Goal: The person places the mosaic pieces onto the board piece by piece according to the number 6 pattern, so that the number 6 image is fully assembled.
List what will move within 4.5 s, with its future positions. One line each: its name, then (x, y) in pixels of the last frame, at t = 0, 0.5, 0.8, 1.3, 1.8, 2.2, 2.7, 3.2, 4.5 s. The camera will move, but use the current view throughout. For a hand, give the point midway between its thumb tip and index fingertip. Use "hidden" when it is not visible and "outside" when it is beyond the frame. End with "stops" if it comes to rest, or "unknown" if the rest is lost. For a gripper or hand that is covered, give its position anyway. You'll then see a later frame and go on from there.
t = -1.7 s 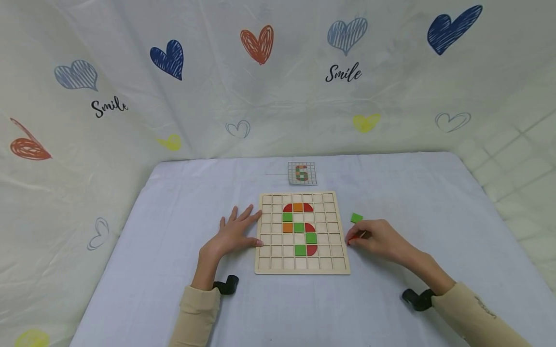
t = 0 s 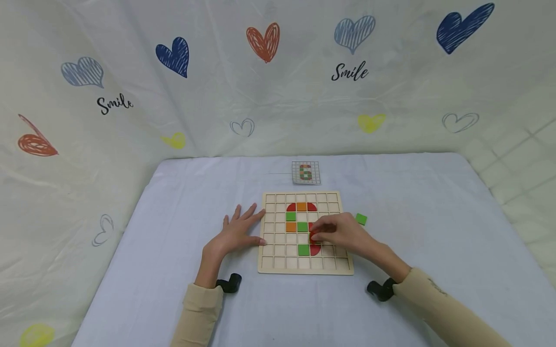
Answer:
red quarter-circle mosaic tile: (314, 234) (303, 241) (295, 245) (292, 248) stops
right hand: (318, 236) (307, 240) (300, 244) (297, 248) (298, 251) (297, 251) (316, 237) (339, 228) (368, 220)

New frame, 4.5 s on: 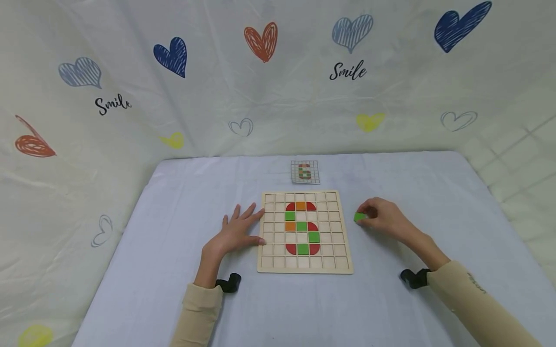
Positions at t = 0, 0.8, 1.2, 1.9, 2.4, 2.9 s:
green square mosaic tile: (360, 218) (356, 218) (349, 219) (332, 223) (315, 228) hidden
right hand: (367, 219) (362, 219) (357, 220) (341, 225) (323, 231) unknown

